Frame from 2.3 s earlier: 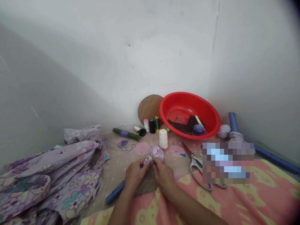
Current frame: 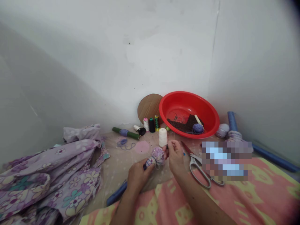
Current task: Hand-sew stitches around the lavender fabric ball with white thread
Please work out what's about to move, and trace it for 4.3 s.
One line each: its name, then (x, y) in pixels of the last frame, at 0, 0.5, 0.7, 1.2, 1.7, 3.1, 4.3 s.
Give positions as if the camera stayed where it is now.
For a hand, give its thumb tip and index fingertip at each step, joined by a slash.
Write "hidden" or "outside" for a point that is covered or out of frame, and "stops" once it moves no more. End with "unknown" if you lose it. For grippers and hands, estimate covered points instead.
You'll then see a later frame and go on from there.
sewing needle with white thread: (167, 146) (186, 136) (194, 133) (162, 147) (154, 161) stops

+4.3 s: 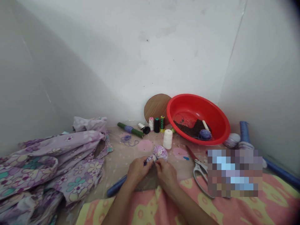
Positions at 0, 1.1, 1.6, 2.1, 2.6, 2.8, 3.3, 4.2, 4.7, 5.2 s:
sewing needle with white thread: (156, 161) (155, 162) (155, 162) hidden hidden hidden hidden hidden (204, 141) (170, 146)
right hand: (158, 163)/(156, 165) (158, 165)/(153, 165) (158, 165)/(155, 166) (158, 163)/(156, 165) (158, 165)/(155, 160) (161, 161)/(158, 157) (157, 159)/(156, 160) unknown

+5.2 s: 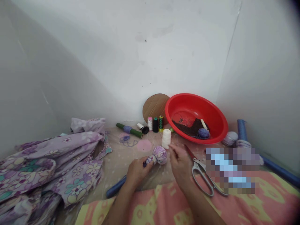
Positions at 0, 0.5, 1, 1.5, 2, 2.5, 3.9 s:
sewing needle with white thread: (168, 146) (156, 160) (155, 160) (155, 160) (155, 160) (155, 159) hidden
right hand: (172, 150)/(169, 147) (158, 162)/(154, 161) (159, 164)/(154, 161) (159, 165)/(154, 161) (159, 164)/(154, 161) (158, 165)/(156, 162) (157, 164)/(154, 159)

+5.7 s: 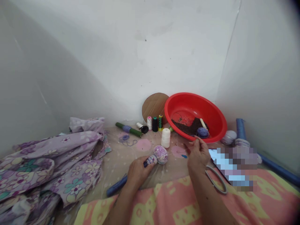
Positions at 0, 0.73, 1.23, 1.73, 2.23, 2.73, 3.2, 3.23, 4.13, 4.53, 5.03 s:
sewing needle with white thread: (195, 137) (171, 150) (155, 158) (155, 158) (155, 158) (155, 158) (154, 160) (154, 160) hidden hidden (168, 145)

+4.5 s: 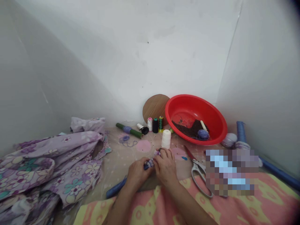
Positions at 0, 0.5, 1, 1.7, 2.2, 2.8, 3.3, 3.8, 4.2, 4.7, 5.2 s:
lavender fabric ball on blue stick: (150, 163) (154, 160) (154, 160) (154, 159) (152, 157) (152, 157) (152, 157) stops
sewing needle with white thread: hidden (169, 146) (179, 144) (193, 141) (155, 160) (155, 159) (156, 159) (155, 159) (154, 158) (155, 158) hidden
right hand: (156, 160)/(154, 160) (172, 145)/(169, 146) unknown

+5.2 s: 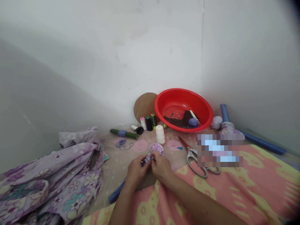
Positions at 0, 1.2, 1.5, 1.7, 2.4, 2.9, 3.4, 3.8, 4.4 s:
sewing needle with white thread: hidden (179, 133) (187, 131) (192, 129) (153, 155) stops
right hand: (154, 161)/(151, 157) (180, 134)/(179, 135) unknown

